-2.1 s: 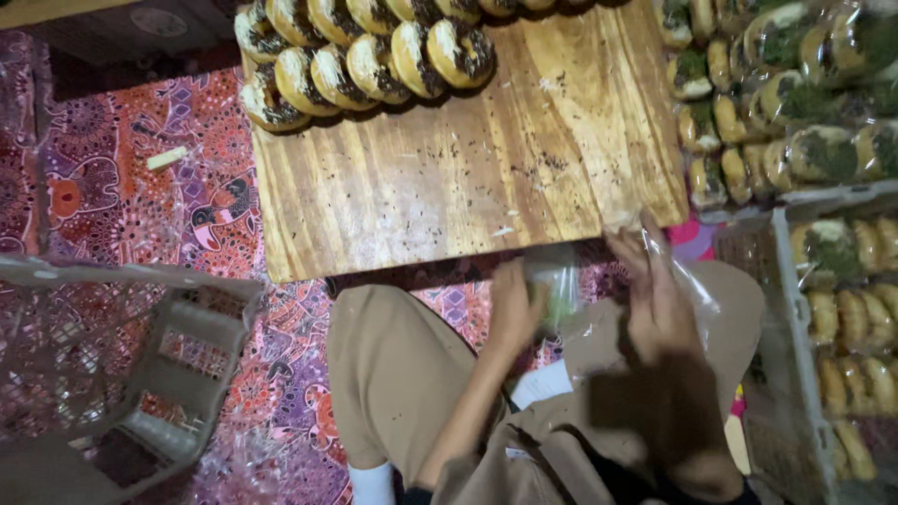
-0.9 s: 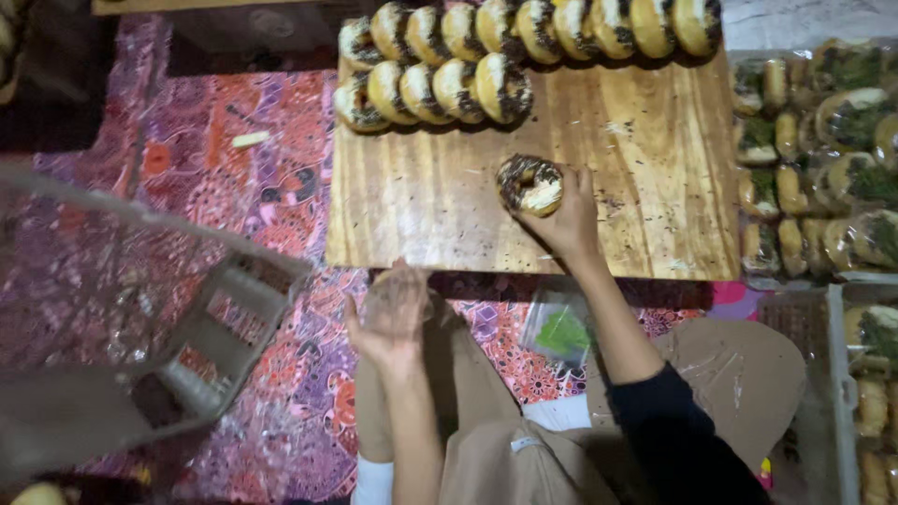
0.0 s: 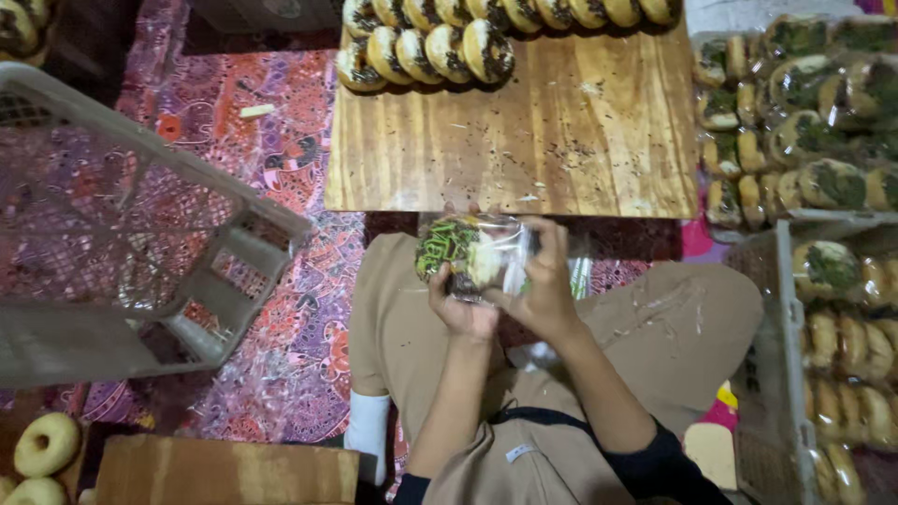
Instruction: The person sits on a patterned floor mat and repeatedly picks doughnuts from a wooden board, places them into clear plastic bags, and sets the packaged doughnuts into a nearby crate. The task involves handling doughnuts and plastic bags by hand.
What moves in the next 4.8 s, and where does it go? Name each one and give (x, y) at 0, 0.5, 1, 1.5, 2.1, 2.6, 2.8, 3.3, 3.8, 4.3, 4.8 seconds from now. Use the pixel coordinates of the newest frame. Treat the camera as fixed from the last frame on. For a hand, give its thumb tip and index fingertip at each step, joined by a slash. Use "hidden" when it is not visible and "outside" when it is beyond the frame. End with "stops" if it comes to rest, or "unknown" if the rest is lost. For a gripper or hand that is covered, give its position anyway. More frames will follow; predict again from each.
doughnut with chocolate sprinkles and cheese: (460, 254) (522, 309) (542, 289) (479, 307) (466, 250) (474, 240) stops
doughnut with chocolate sprinkles and cheese: (487, 50) (487, 50) (487, 50) (487, 50) (487, 50) (487, 50) (487, 50) (487, 50) (499, 41) (511, 133) (484, 235)
clear plastic bag with green logo: (469, 254) (525, 312) (540, 291) (478, 315) (468, 256) (474, 242) stops
clear plastic bag with green logo: hidden hidden hidden hidden hidden (557, 267) (559, 286) (545, 239) (400, 249) (382, 256) (414, 232)
left hand: (438, 265)/(441, 207) (498, 291)/(492, 267) (526, 318)/(521, 307) (439, 255)/(441, 258) (447, 265)/(442, 271) (550, 257)/(536, 239) (564, 259)/(562, 271) (484, 248)/(483, 212) (364, 243)/(371, 234) (344, 249)/(361, 235) (374, 234)/(391, 211)
right hand: (489, 289)/(501, 240) (544, 306)/(533, 283) (547, 334)/(544, 316) (517, 287)/(511, 262) (582, 265)/(589, 262) (591, 276)/(589, 266) (587, 296)/(576, 281) (503, 260)/(486, 216) (481, 50)/(544, 21) (502, 166)/(545, 107) (487, 270)/(504, 213)

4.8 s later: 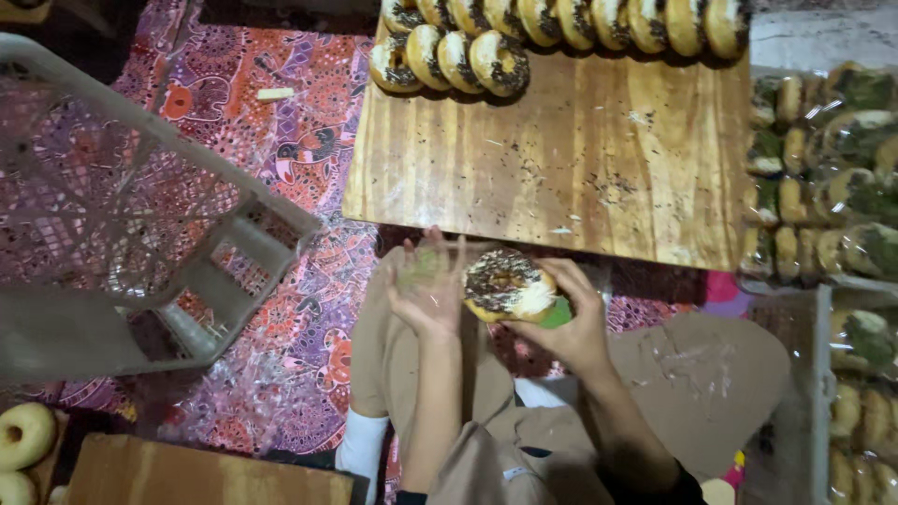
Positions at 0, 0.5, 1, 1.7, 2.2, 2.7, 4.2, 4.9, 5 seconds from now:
doughnut with chocolate sprinkles and cheese: (508, 285) (474, 286) (542, 400) (538, 386) (501, 388) (455, 291) (479, 268) stops
doughnut with chocolate sprinkles and cheese: (498, 63) (498, 63) (498, 63) (498, 63) (498, 63) (498, 63) (498, 63) (523, 173) (525, 187)
clear plastic bag with green logo: (429, 267) (476, 282) (545, 400) (530, 381) (500, 387) (454, 296) (479, 271) stops
clear plastic bag with green logo: hidden hidden hidden hidden hidden hidden (560, 292) (396, 283) (387, 283)
left hand: (388, 267)/(406, 242) (460, 308)/(468, 236) (524, 357)/(526, 333) (546, 444)/(541, 436) (484, 401)/(483, 387) (424, 271)/(421, 273) (541, 294)/(513, 256) (342, 284)/(375, 259) (336, 285)/(369, 259)
right hand: (507, 321)/(531, 263) (504, 329)/(520, 278) (571, 381)/(554, 353) (567, 452)/(567, 423) (635, 329)/(633, 306) (491, 270)/(487, 274) (544, 323)/(547, 269) (530, 199)/(547, 129) (542, 220)/(562, 156)

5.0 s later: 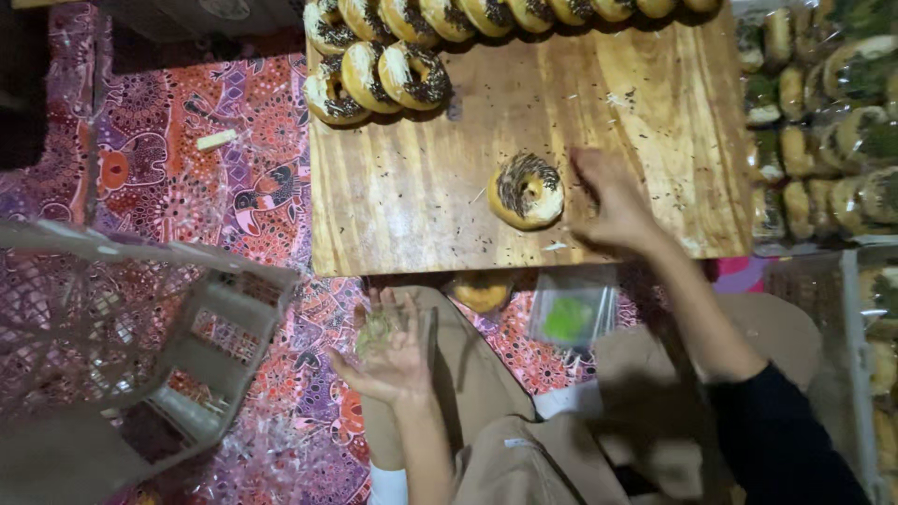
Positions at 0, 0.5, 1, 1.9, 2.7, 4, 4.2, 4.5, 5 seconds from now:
doughnut with chocolate sprinkles and cheese: (526, 191) (529, 328) (516, 351) (622, 464) (480, 347) (492, 284) stops
doughnut with chocolate sprinkles and cheese: (414, 76) (414, 76) (414, 76) (414, 76) (414, 76) (414, 76) (414, 76) (436, 69) (490, 184)
clear plastic bag with green logo: (386, 332) (427, 313) (514, 350) (631, 482) (485, 364) (492, 290) stops
clear plastic bag with green logo: hidden hidden hidden hidden hidden (662, 312) (568, 308) (388, 302) (367, 347)
left hand: (329, 351)/(361, 308) (381, 329)/(407, 281) (489, 390)/(508, 297) outside (437, 331)/(437, 335) (670, 377)/(693, 343) (517, 301)/(506, 268) (339, 298)/(352, 284) (309, 344)/(328, 314)
right hand: (550, 227)/(566, 149) (527, 367)/(557, 292) (530, 410)/(560, 339) outside (513, 315)/(515, 315) (643, 350)/(630, 327) (561, 363)/(544, 331) (423, 114)/(482, 53) (525, 215)/(548, 141)

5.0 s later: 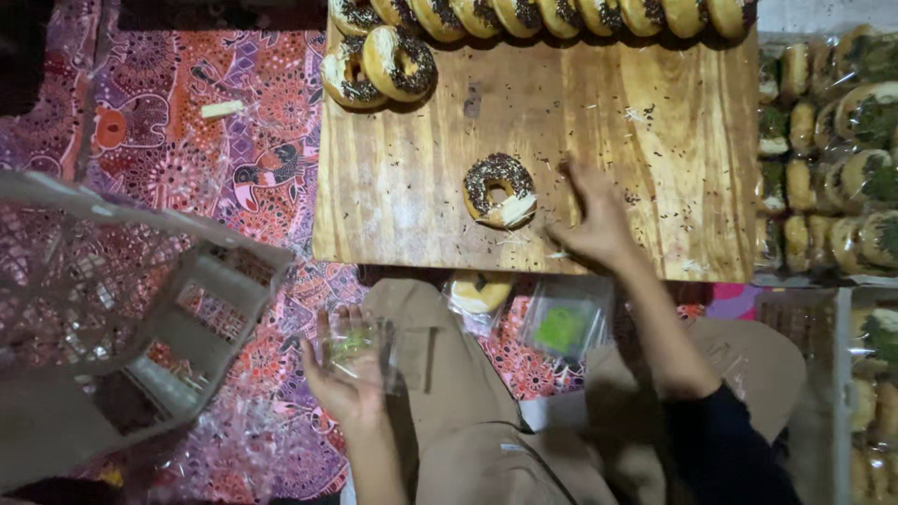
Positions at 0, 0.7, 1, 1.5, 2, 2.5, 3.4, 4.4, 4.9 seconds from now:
doughnut with chocolate sprinkles and cheese: (480, 289) (480, 289) (480, 289) (480, 289) (480, 289) (480, 289) (480, 289) (480, 289) (499, 295)
doughnut with chocolate sprinkles and cheese: (500, 191) (502, 354) (537, 381) (458, 345) (550, 369) (586, 428) (446, 307) (410, 386) (430, 395)
clear plastic bag with green logo: (480, 295) (480, 295) (480, 295) (480, 295) (480, 295) (480, 295) (480, 295) (480, 295) (498, 302)
clear plastic bag with green logo: (362, 348) (452, 302) (458, 316) (454, 317) (536, 345) (569, 398) (447, 306) (409, 389) (431, 400)
left hand: (303, 341)/(325, 311) (397, 339)/(411, 283) (413, 374)/(434, 300) (458, 398)/(478, 308) (491, 412)/(491, 356) outside (413, 336)/(410, 331) (382, 391)/(375, 391) (410, 426)/(403, 398)
right hand: (534, 226)/(562, 152) (508, 402)/(534, 338) (545, 437)/(570, 368) (503, 418)/(500, 344) (575, 452)/(561, 432) outside (502, 307)/(498, 297) (557, 365)/(551, 351) (520, 327)/(510, 314)

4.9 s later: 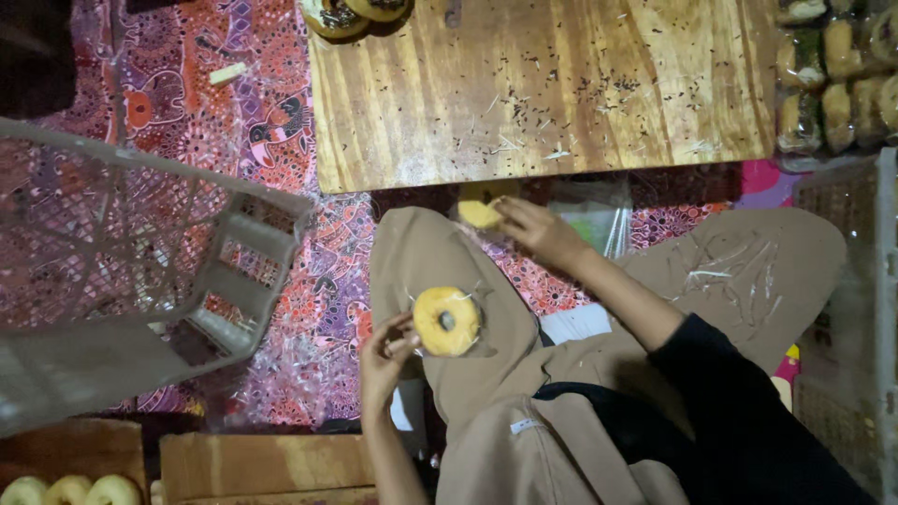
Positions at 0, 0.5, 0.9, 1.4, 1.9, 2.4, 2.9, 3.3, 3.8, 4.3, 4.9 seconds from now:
doughnut with chocolate sprinkles and cheese: hidden hidden hidden hidden hidden hidden hidden hidden (437, 342) (524, 302) hidden
doughnut with chocolate sprinkles and cheese: hidden (474, 206) (474, 206) (474, 206) (474, 206) (474, 206) (464, 255) (456, 301) (443, 369) (516, 330) hidden
doughnut with chocolate sprinkles and cheese: (485, 203) (460, 273) (418, 254) (398, 237) (392, 243) (425, 338) (512, 207) (507, 216) (459, 432) (554, 389) outside
doughnut with chocolate sprinkles and cheese: (446, 321) (446, 321) (446, 321) (446, 321) (446, 321) (478, 271) (507, 226) (505, 244) (460, 368) (490, 338) outside
clear plastic bag with green logo: hidden hidden hidden hidden hidden hidden hidden hidden (437, 342) (524, 302) hidden
clear plastic bag with green logo: hidden (473, 209) (473, 209) (473, 209) (473, 209) (473, 209) (464, 257) (455, 303) (442, 370) (518, 331) hidden
clear plastic bag with green logo: (485, 210) (462, 277) (419, 259) (398, 240) (392, 245) (425, 339) (512, 207) (507, 216) (458, 433) (555, 389) outside
clear plastic bag with green logo: (446, 323) (446, 323) (446, 323) (446, 323) (446, 323) (478, 272) (507, 226) (505, 244) (460, 368) (491, 338) outside
left hand: (418, 338)/(408, 314) (428, 244)/(430, 238) (388, 226)/(385, 228) (391, 266)/(388, 274) (384, 265)/(374, 273) (410, 356)/(386, 328) (499, 200)/(477, 198) (508, 225)/(488, 214) (489, 429)/(415, 355) (535, 383)/(512, 317) (597, 351)/(595, 300)
right hand: (512, 236)/(501, 224) (495, 233)/(493, 233) (440, 197)/(449, 204) (443, 240)/(448, 242) (420, 242)/(428, 224) (441, 348)/(453, 307) (515, 209)/(515, 200) (519, 225)/(513, 227) (477, 429)/(445, 334) (542, 396)/(554, 325) outside

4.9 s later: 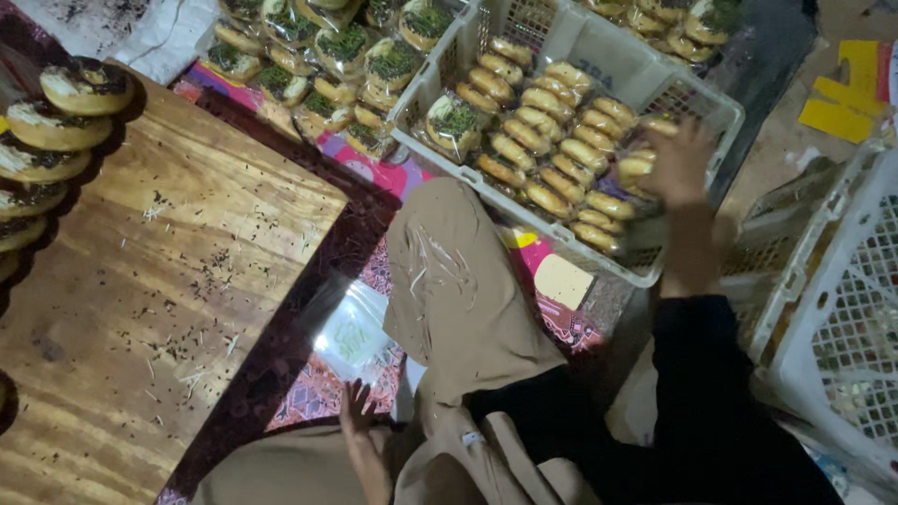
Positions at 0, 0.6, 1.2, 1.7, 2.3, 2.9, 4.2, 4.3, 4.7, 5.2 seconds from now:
doughnut with chocolate sprinkles and cheese: outside outside outside outside outside (101, 449) (235, 502) outside outside outside
clear plastic bag with green logo: hidden hidden (347, 326) (268, 384) outside outside outside outside outside outside
left hand: (358, 433)/(343, 384) (360, 399)/(347, 384) (362, 347)/(341, 338) (313, 381)/(293, 362) outside outside outside outside outside outside
right hand: (637, 181)/(648, 134) (552, 155)/(541, 140) (342, 310)/(336, 308) (330, 380)/(304, 381) outside (157, 443)/(88, 400) outside outside outside (344, 448)/(296, 442)

